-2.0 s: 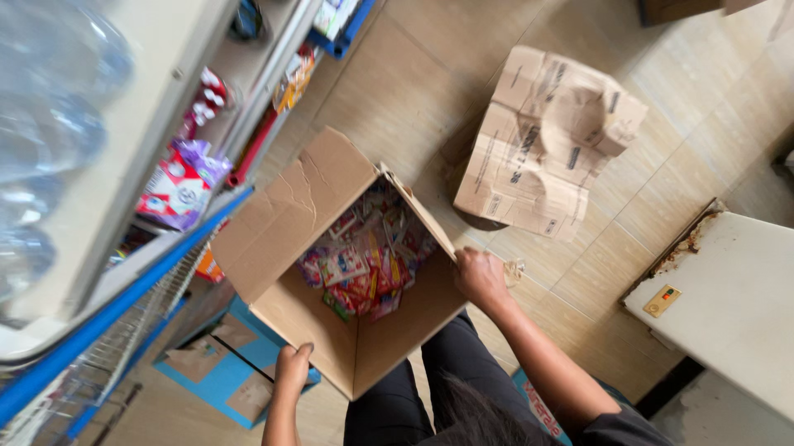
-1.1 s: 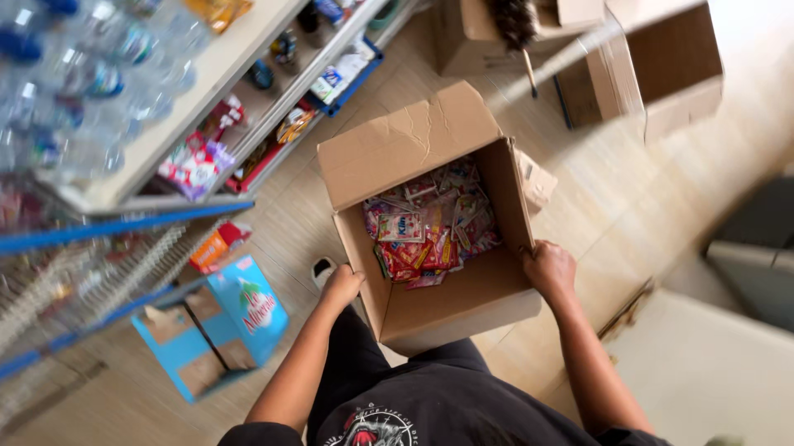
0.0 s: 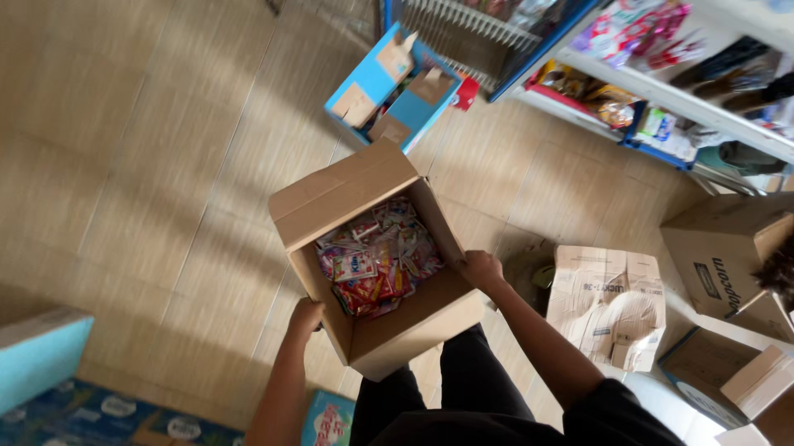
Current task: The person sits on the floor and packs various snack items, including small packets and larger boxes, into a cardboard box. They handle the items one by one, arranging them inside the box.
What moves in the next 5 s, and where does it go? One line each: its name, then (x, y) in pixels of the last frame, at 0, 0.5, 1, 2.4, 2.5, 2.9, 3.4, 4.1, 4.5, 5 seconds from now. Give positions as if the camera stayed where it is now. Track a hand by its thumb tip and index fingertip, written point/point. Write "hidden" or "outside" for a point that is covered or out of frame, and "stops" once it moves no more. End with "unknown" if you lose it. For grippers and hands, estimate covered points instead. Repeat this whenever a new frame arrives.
brown cardboard box of sachets: (376, 260) (331, 278) (342, 208) stops
left hand: (327, 300)/(328, 306) (287, 320)/(290, 324) (336, 303)/(338, 297) (638, 192)/(652, 150) (672, 177)/(697, 134) (710, 144)/(738, 100) (722, 161)/(723, 124) (719, 185)/(700, 154) (676, 187)/(661, 157) (641, 192)/(618, 172)
right hand: (456, 261)/(467, 263) (385, 250)/(391, 250) (374, 266)/(374, 252) (687, 199)/(699, 166) (710, 178)/(731, 145) (758, 165)/(786, 138) (792, 172)/outside (752, 183)/(743, 154) (685, 195)/(676, 175) (639, 178)/(633, 154)

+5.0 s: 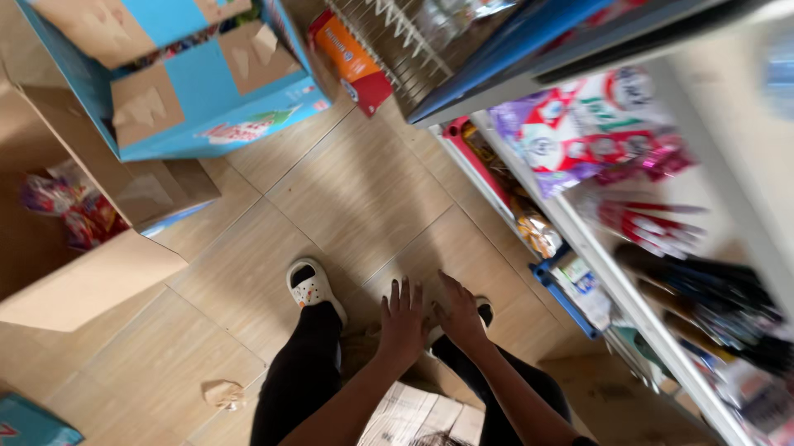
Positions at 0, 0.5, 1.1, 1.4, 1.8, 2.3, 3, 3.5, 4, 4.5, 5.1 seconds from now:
blue Le Minerale cardboard box of small packs: (186, 68) (186, 68) (186, 68) (186, 68) (227, 43) (251, 54) (337, 184) (375, 190) (356, 188) (339, 173) (349, 204)
left hand: (427, 324)/(416, 285) (390, 308)/(375, 270) (393, 285)/(379, 249) (337, 244)/(305, 211) (293, 240)/(257, 215) (295, 235)/(259, 211) (336, 249)/(318, 217) (354, 258)/(340, 239) (320, 265)/(300, 245) (343, 253)/(332, 234) (344, 251)/(327, 236)
right hand: (436, 304)/(442, 271) (441, 280)/(447, 249) (426, 287)/(427, 259) (361, 241)/(353, 211) (269, 114)/(256, 77) (294, 142)/(287, 130) (386, 280)/(385, 277) (396, 302)/(402, 294) (385, 277)/(398, 257) (407, 282)/(409, 269) (414, 331)/(414, 318)

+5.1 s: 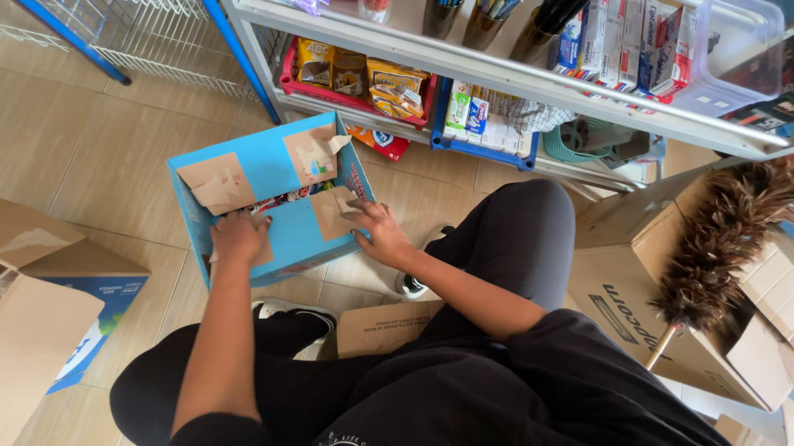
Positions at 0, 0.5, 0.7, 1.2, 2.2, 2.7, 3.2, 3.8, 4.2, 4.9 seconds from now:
blue Le Minerale cardboard box of small packs: (273, 201) (287, 205) (284, 213) (291, 210) (290, 202) (280, 225) (282, 215) (270, 215) (272, 196) (285, 185)
left hand: (271, 220)/(250, 217) (296, 265)/(276, 243) (314, 304)/(285, 259) (305, 256)/(299, 248) (299, 255)/(298, 251) (313, 267)/(304, 253) (275, 245)/(226, 233) (240, 240)/(209, 250) (233, 240)/(206, 248) (228, 238)/(202, 242)
right hand: (357, 235)/(344, 215) (377, 215)/(364, 235) (371, 278)/(354, 238) (372, 269)/(364, 237) (357, 248)/(361, 240) (363, 268)/(350, 241) (333, 209)/(330, 197) (334, 147)/(339, 131) (317, 130)/(305, 71) (319, 133)/(336, 122)

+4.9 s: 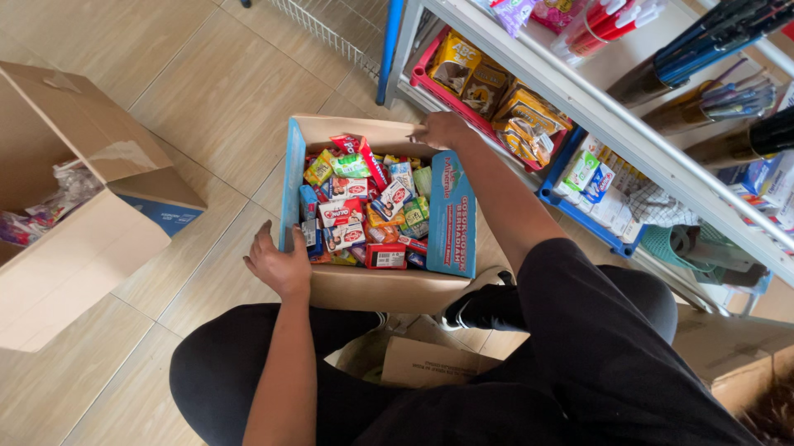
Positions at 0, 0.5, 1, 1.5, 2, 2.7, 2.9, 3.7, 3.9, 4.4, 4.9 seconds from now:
blue Le Minerale cardboard box of small packs: (378, 202) (370, 195) (380, 198) (389, 204) (378, 201) (383, 193) (379, 197) (370, 190) (367, 184) (390, 215) (392, 218)
left hand: (295, 228)/(268, 223) (289, 226)/(259, 221) (301, 225)/(265, 214) (305, 226)/(270, 215) (295, 227)/(261, 216) (319, 236)/(282, 200) (342, 238)/(313, 203) (382, 273)/(372, 264) (381, 258)/(377, 255) (433, 288)/(427, 284) (363, 277)/(353, 274)
right hand: (410, 143)/(429, 135) (426, 232)/(429, 217) (398, 240)/(407, 225) (492, 218)/(531, 195) (460, 221)/(459, 206) (458, 246)/(502, 203) (437, 254)/(485, 214) (446, 239)/(449, 215) (449, 231)/(448, 212) (486, 233)/(491, 204) (487, 234)/(519, 206)

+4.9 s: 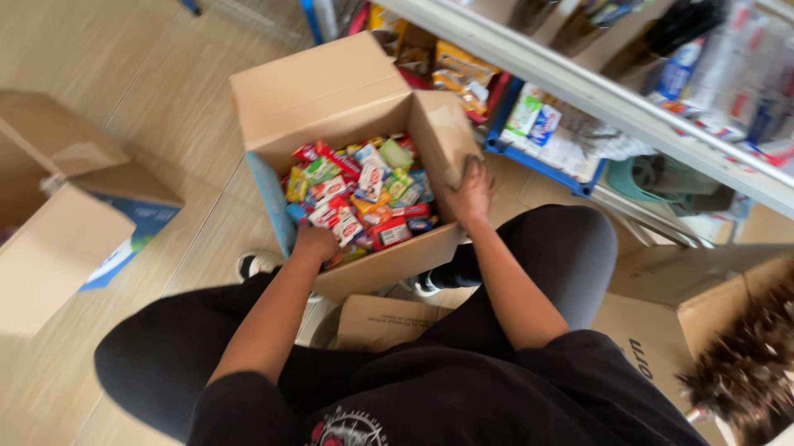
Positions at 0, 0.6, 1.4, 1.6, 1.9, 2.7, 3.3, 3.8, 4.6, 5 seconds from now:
blue Le Minerale cardboard box of small packs: (354, 186) (363, 181) (365, 175) (358, 179) (355, 178) (346, 184) (294, 169) (279, 168) (272, 165) (291, 161)
orange and red Formula carton: (443, 121) (443, 121) (443, 121) (443, 121) (443, 121) (443, 121) (443, 121) (443, 121) (461, 192) (506, 167)
left hand: (338, 249)/(329, 248) (333, 251)/(328, 224) (333, 193)/(328, 189) (277, 188)/(266, 181) (275, 229)/(219, 201) (279, 215)/(229, 201) (221, 186)/(206, 186) (199, 181)/(180, 179) (222, 174)/(166, 155) (378, 208)/(352, 188)
right hand: (446, 187)/(471, 154) (448, 185)/(471, 147) (447, 181)/(471, 144) (447, 183)/(471, 144) (447, 181)/(474, 144) (443, 185)/(443, 169) (391, 180)/(403, 159) (448, 118)/(468, 131) (470, 207)/(480, 209) (511, 184)/(519, 183)

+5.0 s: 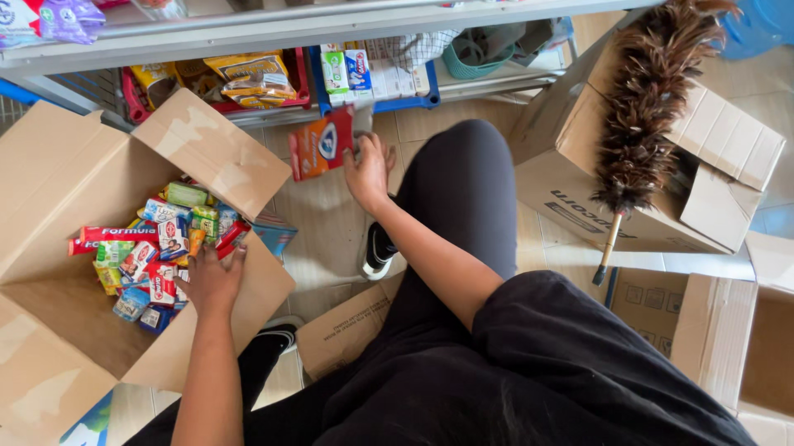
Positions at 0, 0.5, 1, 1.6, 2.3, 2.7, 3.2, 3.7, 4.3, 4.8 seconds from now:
blue Le Minerale cardboard box of small packs: (130, 254) (134, 241) (184, 248) (149, 261) stops
orange and red Formula carton: (329, 142) (282, 90) (138, 174) outside outside (12, 332) (89, 285) (85, 325) (95, 330) (122, 328)
left hand: (243, 248)/(209, 243) (260, 257)/(230, 263) (299, 262)/(289, 252) (123, 322)/(46, 327) (55, 359)/outside outside/(44, 322) (51, 343)/(62, 319) (166, 329)/(54, 311) (155, 332)/(41, 323) (175, 333)/(66, 324)
right hand: (347, 155)/(354, 150) (332, 131)/(339, 132) (225, 186)/(239, 188) (90, 370)/(67, 378) (44, 402)/outside (118, 299)/(93, 219) (147, 278)/(84, 227) (134, 337)/(58, 265) (117, 317)/(83, 259) (129, 296)/(130, 276)

